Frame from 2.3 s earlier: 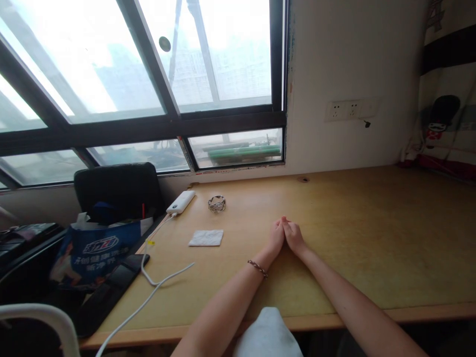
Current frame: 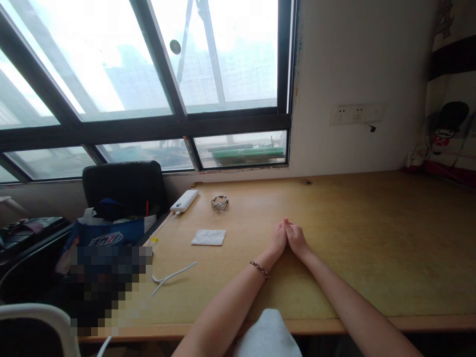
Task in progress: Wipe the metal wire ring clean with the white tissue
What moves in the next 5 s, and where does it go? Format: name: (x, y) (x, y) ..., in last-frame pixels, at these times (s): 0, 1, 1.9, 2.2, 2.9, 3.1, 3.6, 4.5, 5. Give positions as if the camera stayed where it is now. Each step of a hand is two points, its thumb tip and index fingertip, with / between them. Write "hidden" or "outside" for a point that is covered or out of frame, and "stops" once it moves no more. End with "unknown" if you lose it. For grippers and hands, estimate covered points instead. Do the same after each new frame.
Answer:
white tissue: (209, 237) (209, 237) (209, 237) (209, 237) (266, 224) (270, 222) (273, 232) (276, 227) (276, 227)
left hand: (288, 220)/(293, 229) (288, 220)/(292, 230) (273, 223)/(269, 220) (245, 223)/(232, 218) (263, 230)/(262, 233) (270, 227)/(272, 227) (277, 230)/(277, 229) (269, 223)/(271, 223) (267, 223)/(270, 223)
right hand: (285, 222)/(283, 237) (285, 222)/(281, 236) (285, 222)/(284, 239) (287, 221)/(285, 238) (289, 218)/(287, 227) (281, 222)/(279, 227) (276, 228)/(272, 231) (287, 219)/(283, 222) (283, 223)/(279, 224)

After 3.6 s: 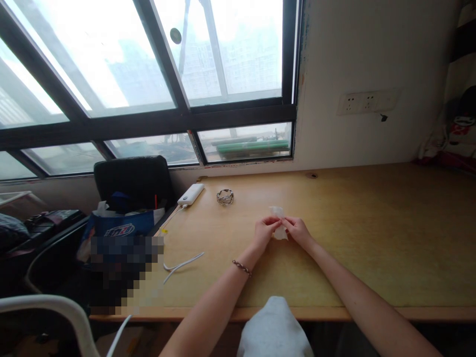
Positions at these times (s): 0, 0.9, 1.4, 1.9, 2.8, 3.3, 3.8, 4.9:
white tissue: (278, 223) (282, 219) (281, 219) (288, 214) (292, 213) (290, 208) (291, 214) (287, 216)
metal wire ring: (225, 196) (225, 196) (225, 196) (226, 196) (277, 204) (277, 203) (283, 206) (278, 208)
left hand: (282, 222)/(282, 221) (274, 215)/(276, 215) (272, 215)/(275, 215) (230, 201)/(225, 197) (277, 217)/(277, 213) (275, 218)/(277, 212) (276, 225)/(282, 217) (275, 212)/(276, 202)
right hand: (282, 220)/(277, 223) (292, 211)/(288, 214) (288, 215)/(284, 216) (294, 210)/(293, 215) (304, 205)/(294, 205) (293, 218)/(291, 205) (287, 216)/(286, 212) (284, 215)/(281, 217)

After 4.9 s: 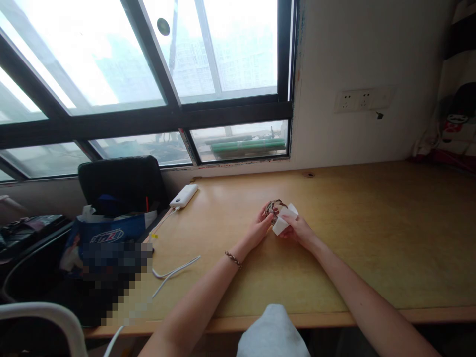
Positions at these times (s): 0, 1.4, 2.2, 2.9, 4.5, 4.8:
metal wire ring: (275, 210) (278, 216) (284, 216) (285, 215) (279, 220) (282, 218)
left hand: (272, 214)/(272, 203) (277, 219)/(283, 216) (273, 214)/(284, 216) (279, 220)/(285, 219) (267, 212)/(278, 222) (273, 215)/(282, 220)
right hand: (282, 217)/(278, 219) (284, 220)/(284, 224) (288, 214)/(286, 226) (284, 222)/(283, 226) (284, 221)/(285, 208) (289, 217)/(289, 209)

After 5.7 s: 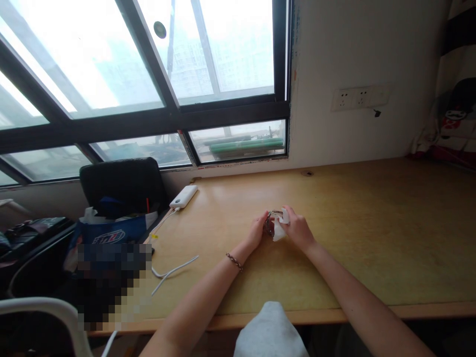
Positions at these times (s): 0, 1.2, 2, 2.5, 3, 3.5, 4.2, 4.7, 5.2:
white tissue: (281, 226) (283, 225) (282, 222) (286, 225) (283, 226) (290, 218) stops
metal wire ring: (275, 221) (277, 219) (277, 216) (277, 222) (276, 229) (282, 215) (280, 213) (281, 219) (281, 213)
left hand: (266, 212)/(277, 221) (273, 216)/(280, 221) (275, 218)/(279, 215) (276, 219)/(279, 224) unknown
right hand: (282, 219)/(282, 208) (283, 219)/(286, 208) (285, 219)/(287, 210) (284, 222)/(285, 211) (282, 220)/(280, 210) (291, 215)/(288, 215) (285, 213)/(282, 216) (294, 217)/(289, 213) (290, 215)/(287, 219)

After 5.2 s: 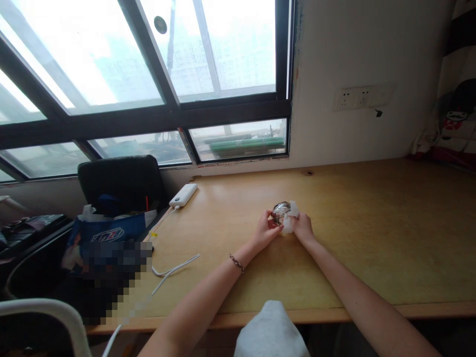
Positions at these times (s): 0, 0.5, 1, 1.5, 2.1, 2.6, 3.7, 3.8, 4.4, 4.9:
white tissue: (289, 217) (287, 220) (295, 212) (273, 220) (284, 225) (260, 208) (275, 211) (278, 210) (282, 224) (278, 216)
left hand: (284, 226)/(278, 217) (283, 227)/(276, 218) (286, 223)/(283, 214) (275, 218)/(276, 216) (280, 220)/(277, 218) (250, 209)/(248, 205) (292, 234)/(285, 223) (293, 237)/(286, 222) (288, 238)/(283, 233) (293, 234)/(289, 215)
right hand: (291, 214)/(287, 218) (284, 214)/(280, 217) (287, 212)/(281, 209) (276, 222)/(279, 203) (287, 210)/(286, 209) (289, 210)/(288, 212) (289, 209)/(288, 213) (289, 210)/(289, 213) (286, 212)/(284, 214) (287, 210)/(286, 216)

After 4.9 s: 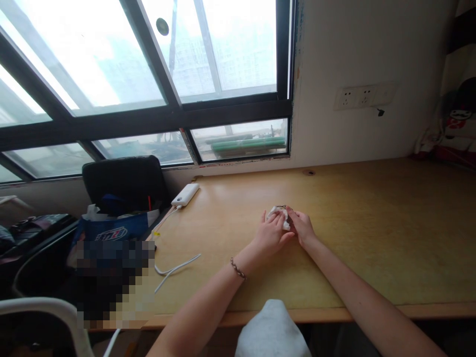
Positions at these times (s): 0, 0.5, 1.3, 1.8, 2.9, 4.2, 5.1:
white tissue: (279, 215) (278, 213) (279, 214) (278, 217) (273, 220) (269, 209) (273, 215)
metal wire ring: (284, 216) (283, 216) (283, 214) (283, 217) (274, 214) (283, 222) (289, 212)
left hand: (294, 234)/(290, 214) (287, 228)/(287, 230) (289, 231)/(293, 222) (293, 233)/(287, 222) (264, 206)/(280, 210) (283, 233)/(281, 208) (279, 222)/(280, 209)
right hand: (288, 210)/(286, 216) (290, 209)/(286, 213) (290, 208)/(286, 211) (289, 209)/(285, 212) (280, 221)/(277, 207) (288, 210)/(285, 214) (301, 205)/(298, 206)

